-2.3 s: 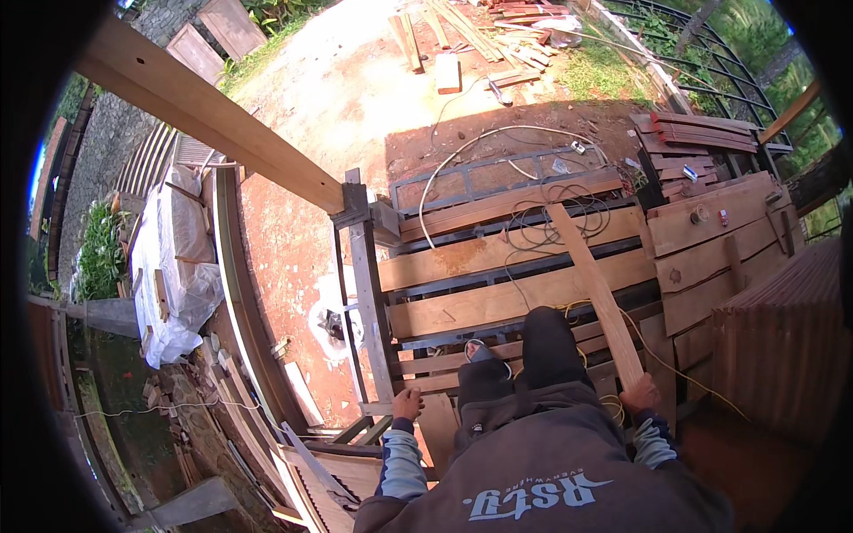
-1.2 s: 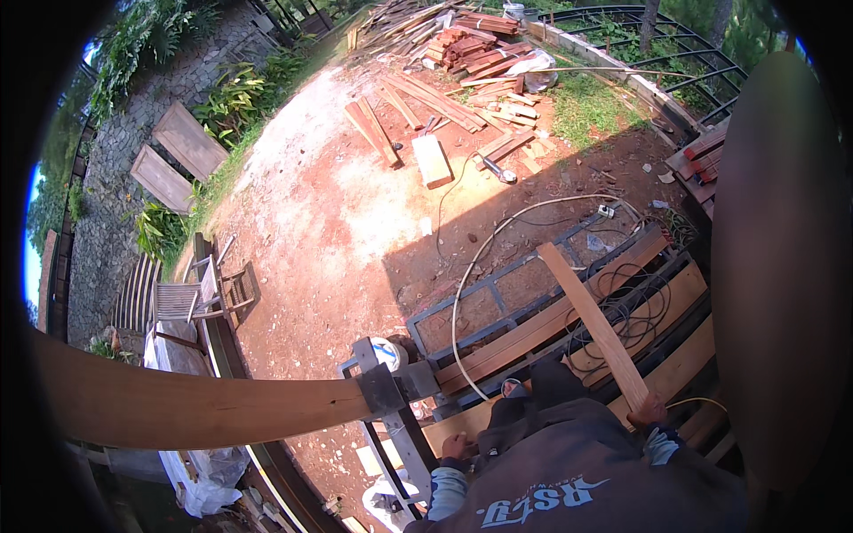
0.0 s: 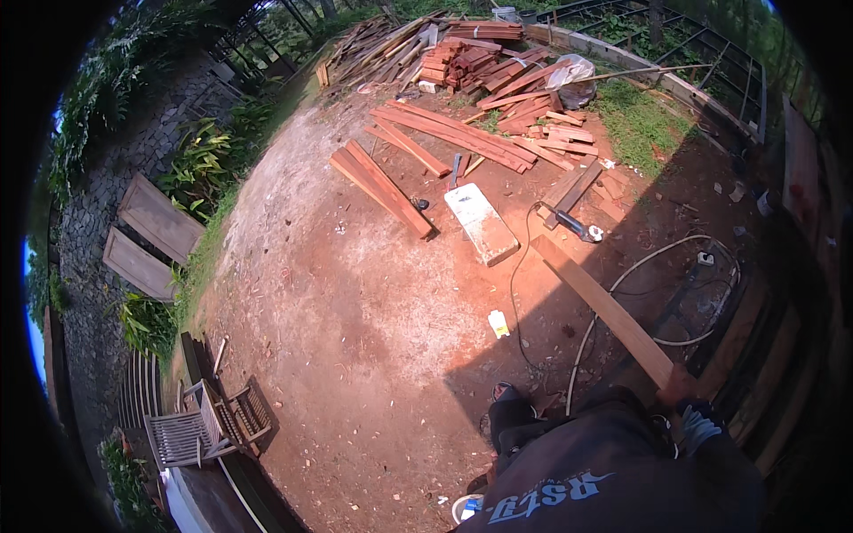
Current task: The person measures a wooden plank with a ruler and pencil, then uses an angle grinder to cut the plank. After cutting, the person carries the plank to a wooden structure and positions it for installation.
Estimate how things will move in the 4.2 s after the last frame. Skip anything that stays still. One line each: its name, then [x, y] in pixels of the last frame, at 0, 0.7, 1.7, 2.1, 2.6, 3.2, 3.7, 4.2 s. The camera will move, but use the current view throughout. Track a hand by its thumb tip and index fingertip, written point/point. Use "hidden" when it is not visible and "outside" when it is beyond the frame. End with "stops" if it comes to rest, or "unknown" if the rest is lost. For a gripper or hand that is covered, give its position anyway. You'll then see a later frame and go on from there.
long light wooden plank: [606, 309] [474, 280] [462, 187] [490, 171] [507, 183] [520, 197] [530, 180] [526, 181]
left hand: [499, 459]/[494, 465] [414, 256]/[413, 234] [425, 138]/[437, 128] [460, 120]/[470, 115] [489, 137]/[497, 133] [493, 154]/[505, 145] [533, 160]/[546, 155] [528, 173]/[541, 168]
right hand: [655, 394]/[670, 372] [466, 270]/[479, 252] [503, 159]/[516, 141] [547, 153]/[554, 142] [550, 172]/[558, 164] [549, 183]/[555, 178] [553, 182]/[558, 178] [570, 199]/[578, 203]

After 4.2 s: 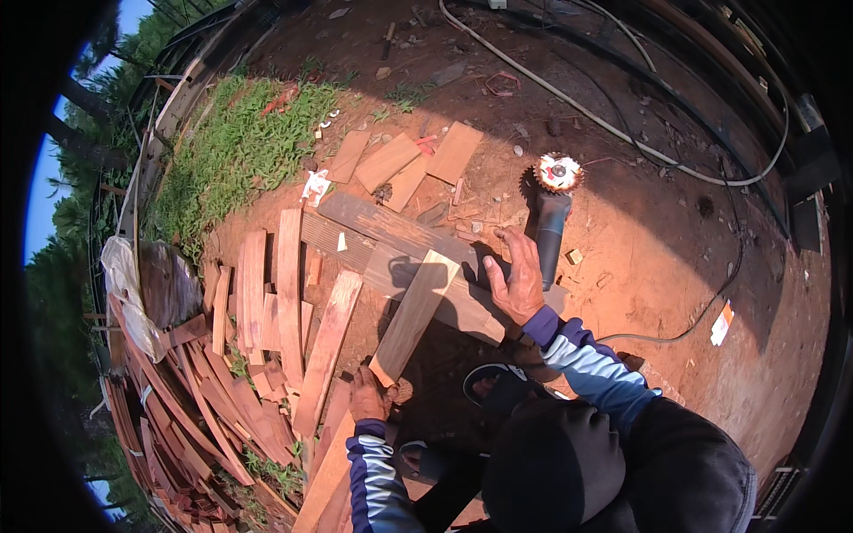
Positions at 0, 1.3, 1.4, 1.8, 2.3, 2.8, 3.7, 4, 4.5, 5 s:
angle grinder with toothed blade: [550, 220] [546, 263] [551, 260] [560, 260] [548, 261] [533, 252] [534, 258] [528, 268] stops
metal try square ruler: [424, 530] [424, 530] [424, 530] [424, 530] [424, 530] [424, 530] [424, 530] [424, 530] [424, 530] [404, 526]
left hand: [386, 393]/[364, 364] [572, 335]/[553, 290] [573, 335]/[557, 289] [572, 332]/[554, 285] [565, 328]/[527, 292] [560, 306]/[523, 268] [281, 362]/[255, 346] [342, 529]/[336, 526] [479, 514]/[479, 517] [438, 526]/[436, 528]
right hand: [489, 267]/[501, 236] [577, 250]/[539, 254] [581, 247]/[545, 252] [591, 249]/[556, 252] [543, 263]/[539, 262] [536, 243]/[539, 249] [556, 229]/[555, 245] [560, 250]/[565, 257] [565, 283]/[569, 265] [499, 310]/[483, 258]

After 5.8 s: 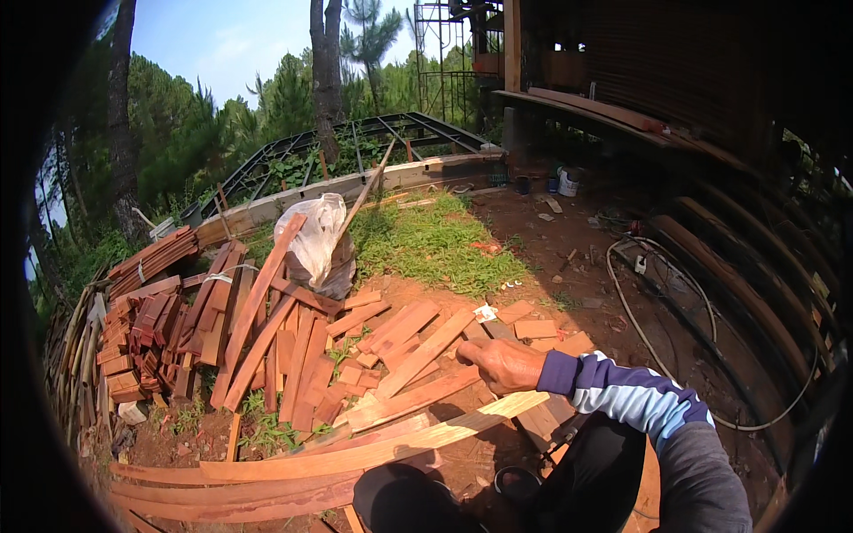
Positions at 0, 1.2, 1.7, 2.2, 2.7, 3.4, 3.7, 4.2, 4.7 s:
long light wooden plank: [386, 449] [386, 449] [386, 449] [405, 460] [409, 444] [433, 431] stops
metal try square ruler: hidden [239, 420] [494, 359] [545, 360] [513, 380] [514, 372] stops
red pencil: hidden [567, 359] [537, 413] [569, 399] [537, 410] hidden hidden hidden hidden
left hand: [370, 532]/outside [260, 428]/[259, 429] [494, 359]/[493, 361] [497, 435]/[490, 404] [512, 418]/[503, 388] [525, 417]/[515, 386] stops
right hand: [489, 371]/[468, 356] [568, 356]/[566, 364] [525, 409]/[517, 408] [566, 399]/[562, 404] [539, 412]/[538, 415] [528, 423]/[542, 406] stops

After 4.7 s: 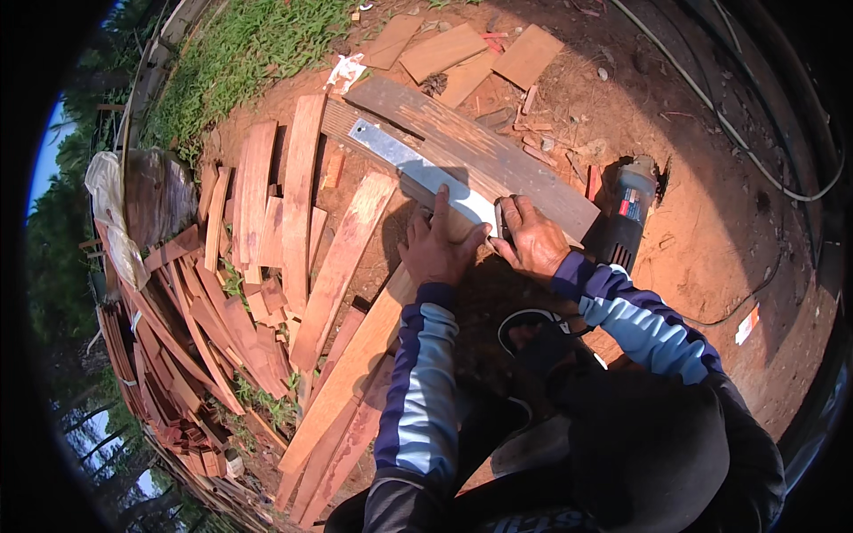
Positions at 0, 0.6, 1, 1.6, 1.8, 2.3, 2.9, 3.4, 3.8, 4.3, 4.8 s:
red pencil: hidden hidden hidden hidden [479, 166] [472, 178] [469, 178] [500, 199] [484, 187] [469, 173] [485, 189]
right hand: [497, 243]/[503, 202] [497, 242]/[503, 202] [509, 232]/[520, 192] [486, 158]/[495, 159] [488, 175]/[486, 162] [478, 180]/[477, 173] [476, 185]/[478, 177] [505, 197]/[503, 194] [490, 188]/[488, 185] [473, 179]/[471, 171] [496, 193]/[493, 186]

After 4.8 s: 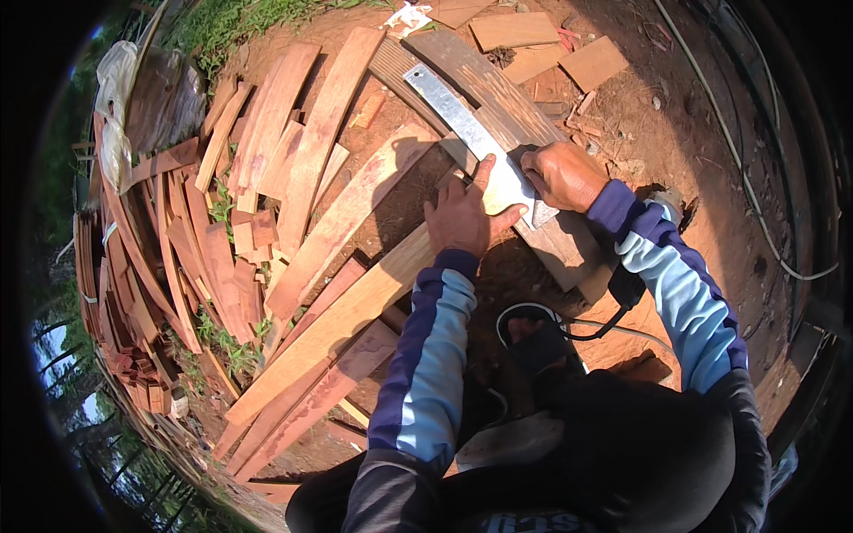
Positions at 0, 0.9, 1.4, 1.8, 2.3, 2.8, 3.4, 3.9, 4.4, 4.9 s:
metal try square ruler: [469, 133] [469, 133] [469, 133] [470, 136] [497, 120] [496, 150] [255, 432] [438, 404] [440, 416] [451, 440]
red pencil: [526, 172] [515, 156] [533, 180] [547, 179] [543, 189] [547, 204] [678, 126] [685, 5] outside [356, 514]
left hand: [521, 211]/[486, 158] [521, 211]/[488, 157] [522, 211]/[489, 157] [521, 209]/[486, 156] [514, 199]/[488, 166] [460, 211]/[458, 211] [312, 529]/[305, 515] [453, 466]/[452, 461] [431, 474]/[423, 472] [369, 519]/[354, 516]
right hand: [536, 179]/[536, 171] [520, 158]/[520, 151] [545, 189]/[541, 178] [551, 191]/[559, 179] [542, 189]/[538, 192] [559, 207]/[542, 208] [671, 134]/[661, 124] [685, 9]/outside outside/[243, 403] outside

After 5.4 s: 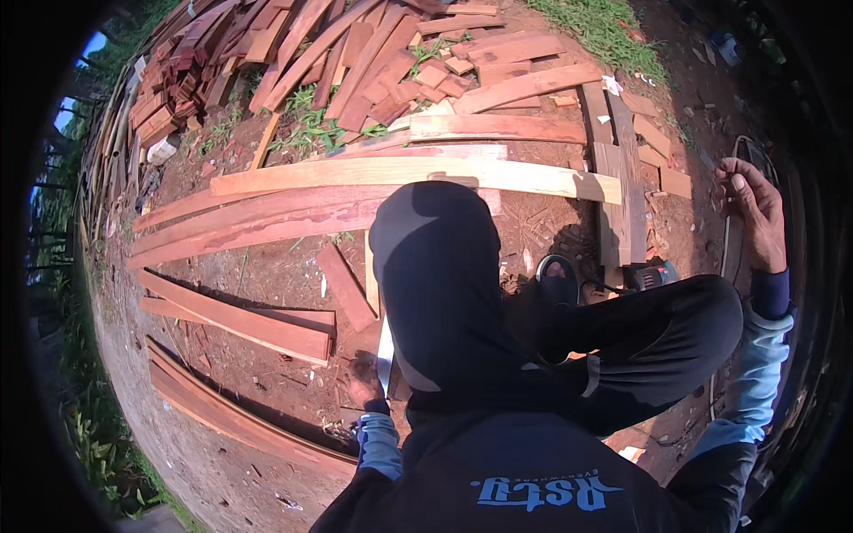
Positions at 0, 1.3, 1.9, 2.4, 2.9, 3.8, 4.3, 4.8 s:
long light wooden plank: [426, 171] [426, 171] [426, 171] [426, 171] [426, 171] [426, 171] [437, 196] [437, 206]
angle grinder with toothed blade: [648, 277] [655, 283] [656, 261] [669, 300] [666, 300] [657, 304] [667, 295] [666, 285]
left hand: [368, 367]/[355, 364] [643, 305]/[633, 282] [648, 285]/[650, 272] [661, 313]/[663, 308] [661, 314]/[664, 310] [645, 324]/[648, 304] [602, 224]/[603, 186] [575, 217]/[584, 181]
right hand: [737, 172]/[723, 162] [646, 292]/[636, 289] [666, 295]/[655, 282] [688, 311]/[674, 290] [684, 314]/[670, 293] [678, 305]/[658, 293] [675, 281]/[662, 283] [667, 274]/[664, 278]

